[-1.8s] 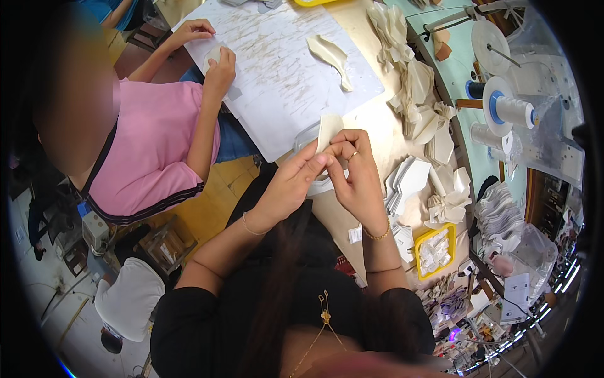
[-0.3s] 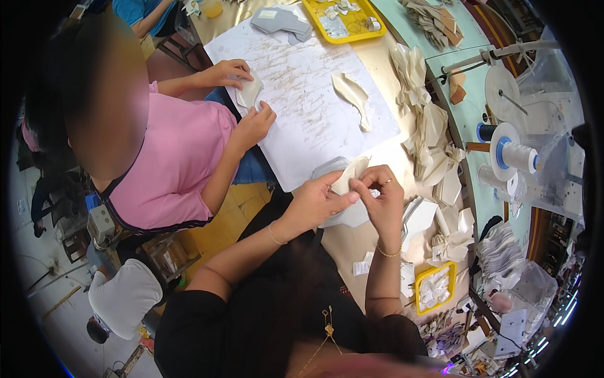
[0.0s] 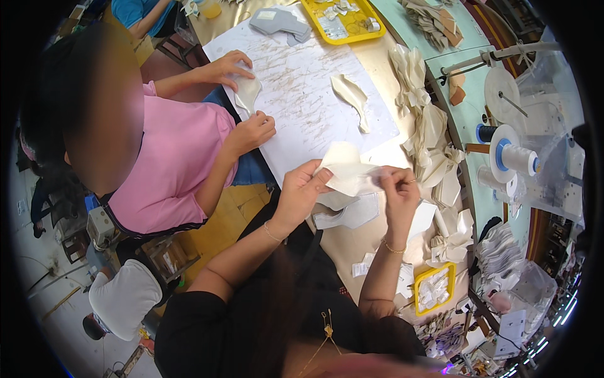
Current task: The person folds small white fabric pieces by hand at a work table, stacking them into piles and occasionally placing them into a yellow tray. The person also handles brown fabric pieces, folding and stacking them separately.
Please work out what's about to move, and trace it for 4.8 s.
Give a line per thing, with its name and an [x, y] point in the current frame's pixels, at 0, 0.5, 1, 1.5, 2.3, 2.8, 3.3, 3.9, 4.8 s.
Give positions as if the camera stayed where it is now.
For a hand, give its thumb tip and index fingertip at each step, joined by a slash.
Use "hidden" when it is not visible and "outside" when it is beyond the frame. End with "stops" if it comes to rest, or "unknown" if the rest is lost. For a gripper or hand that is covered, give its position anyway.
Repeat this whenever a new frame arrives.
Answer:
cream satin fabric piece: [345, 168] [314, 139] [323, 146] [308, 92] [305, 97] stops
cream satin fabric stack: hidden hidden hidden hidden hidden [457, 225] [458, 224] [456, 241] [463, 244]
left hand: [330, 170]/[338, 165] [287, 135]/[296, 132] [309, 134]/[312, 133] [311, 103]/[314, 90] [425, 209]/[437, 199] [427, 233]/[431, 232] [438, 232]/[443, 229] [441, 235]/[441, 236] [431, 237]/[432, 233]
right hand: [383, 172]/[388, 180] [476, 197]/[473, 205] [328, 155]/[333, 140] [311, 107]/[321, 109] [456, 238]/[457, 236] [437, 226]/[443, 225] [451, 232]/[449, 228] [447, 244]/[450, 240] [457, 245]/[454, 240]

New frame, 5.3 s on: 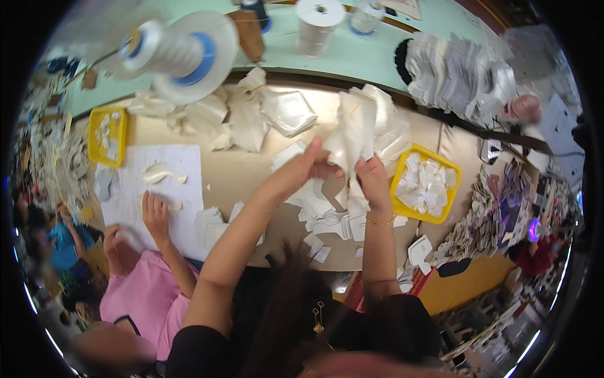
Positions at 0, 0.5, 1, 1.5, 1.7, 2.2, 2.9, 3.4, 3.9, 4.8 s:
cream satin fabric stack: [354, 137] [220, 192] [184, 270] [195, 275] [206, 272] [199, 243] [188, 248] [182, 243] [190, 210] [170, 208]
cream satin fabric stack: hidden hidden hidden hidden hidden hidden [191, 238] [158, 172] [158, 166] [154, 175]
left hand: [322, 146]/[332, 159] [223, 221]/[218, 199] [199, 282]/[186, 274] [198, 285]/[190, 274] [202, 276]/[199, 264] [191, 263]/[199, 251] [183, 258]/[188, 244] [190, 256]/[179, 241] [180, 210]/[168, 185] [167, 215]/[147, 197]
right hand: [358, 153]/[346, 150] [248, 218]/[257, 205] [199, 280]/[178, 269] [207, 269]/[193, 265] [208, 260]/[199, 256] [203, 251]/[207, 224] [194, 232]/[193, 225] [167, 162]/[168, 160] [162, 158]/[165, 153] [153, 152]/[160, 146]

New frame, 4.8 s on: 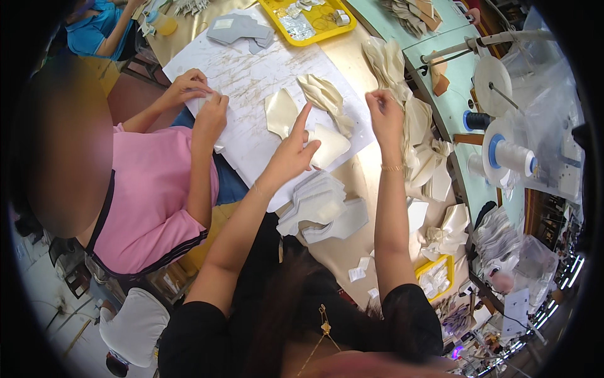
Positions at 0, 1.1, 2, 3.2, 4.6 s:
cream satin fabric stack: [327, 146] [334, 211] [339, 248] [337, 232] [338, 274]
left hand: [316, 146]/[308, 107] [333, 214]/[327, 189] [338, 254]/[341, 240] [333, 241]/[335, 234] [332, 276]/[331, 273]
right hand: [367, 96]/[370, 97] [351, 221]/[359, 215] [348, 252]/[348, 252] [342, 248]/[345, 242] [343, 283]/[343, 283]

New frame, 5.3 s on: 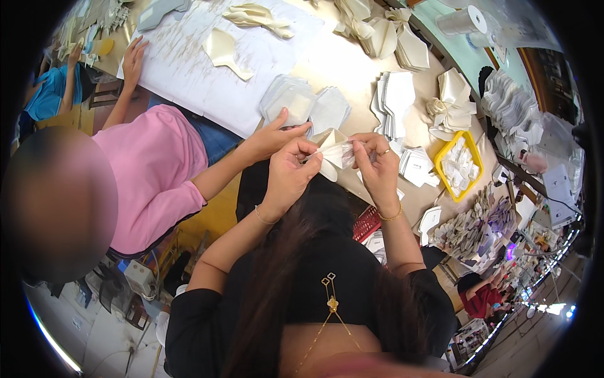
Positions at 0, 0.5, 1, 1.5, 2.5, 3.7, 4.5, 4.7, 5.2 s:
cream satin fabric stack: [332, 154] [310, 130] [302, 125] [300, 129] [278, 52] [242, 57] [238, 53] stops
cream satin fabric stack: hidden hidden hidden hidden hidden hidden [459, 90] [452, 89] [437, 115]
left hand: [319, 155]/[319, 153] [275, 135]/[276, 133] [277, 129]/[279, 126] [273, 123]/[279, 112] [298, 92]/[293, 77] [250, 90]/[238, 87] [264, 91]/[248, 72] [325, 88]/[315, 64] [435, 69]/[436, 63]
right hand: [356, 144]/[362, 153] [417, 130]/[422, 137] [344, 155]/[350, 114] [314, 141]/[307, 113] [287, 34]/[288, 42] [244, 45]/[247, 39] [434, 84]/[435, 88] [450, 93]/[456, 99] [434, 110]/[439, 107]

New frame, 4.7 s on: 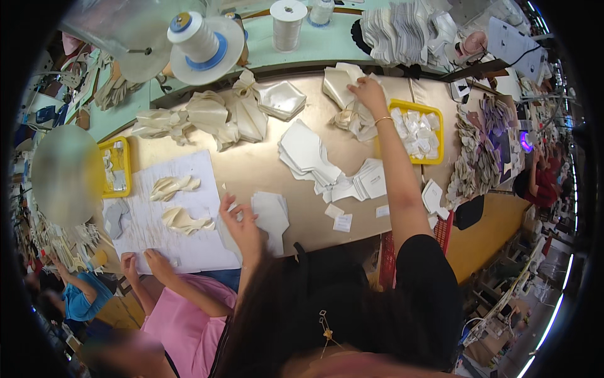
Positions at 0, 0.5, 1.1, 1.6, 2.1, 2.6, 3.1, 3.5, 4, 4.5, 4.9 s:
cream satin fabric stack: [345, 83] [352, 122] [373, 93] [371, 86] [376, 93] [253, 215] [220, 213] [198, 221] [217, 263] [215, 308] [226, 285]
cream satin fabric piece: hidden hidden hidden hidden hidden hidden hidden [262, 189] [255, 210] [236, 190] [198, 191]
left hand: [247, 206]/[226, 194] [307, 97]/[305, 88] [349, 117]/[344, 116] [343, 131]/[337, 127] [331, 116]/[325, 92] [246, 221]/[242, 213] [222, 222]/[213, 212] [199, 231]/[194, 220] [214, 281]/[204, 265] [220, 311]/[205, 297] [219, 280]/[221, 271]
right hand: [348, 88]/[359, 85] [348, 118]/[350, 110] [361, 104]/[354, 109] [362, 97]/[361, 103] [380, 111]/[382, 109] [279, 196]/[274, 174] [317, 142]/[317, 136] [278, 190]/[276, 172] [262, 201]/[251, 216] [240, 195]/[244, 190] [210, 174]/[215, 168]

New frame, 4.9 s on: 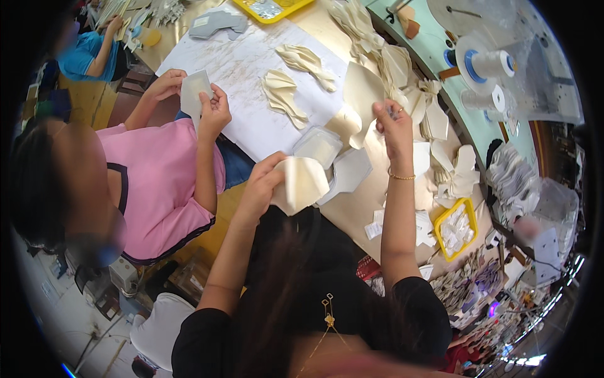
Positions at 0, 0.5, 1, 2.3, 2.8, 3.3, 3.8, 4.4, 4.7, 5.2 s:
cream satin fabric stack: [300, 183] [312, 104] [313, 104] [329, 150] [327, 165] [323, 164] [322, 169] [322, 165] [288, 129] [295, 118]
cream satin fabric piece: [360, 99] [307, 56] [303, 63] stops
cream satin fabric piece: hidden hidden hidden hidden hidden hidden hidden [341, 194] [378, 221] [414, 173]
left hand: [287, 171]/[295, 167] [312, 87]/[311, 84] [310, 91]/[310, 84] [318, 164]/[307, 134] [305, 178]/[306, 146] [308, 180]/[311, 154] [298, 186]/[318, 171] [313, 178]/[317, 158] [280, 133]/[273, 117] [288, 130]/[262, 99]
right hand: [375, 102]/[374, 102] [319, 59]/[323, 62] [313, 61]/[315, 60] [349, 168]/[349, 153] [347, 178]/[342, 175] [338, 176]/[340, 160] [351, 191]/[347, 179] [360, 191]/[350, 180] [416, 225]/[409, 221] [408, 175]/[416, 170]

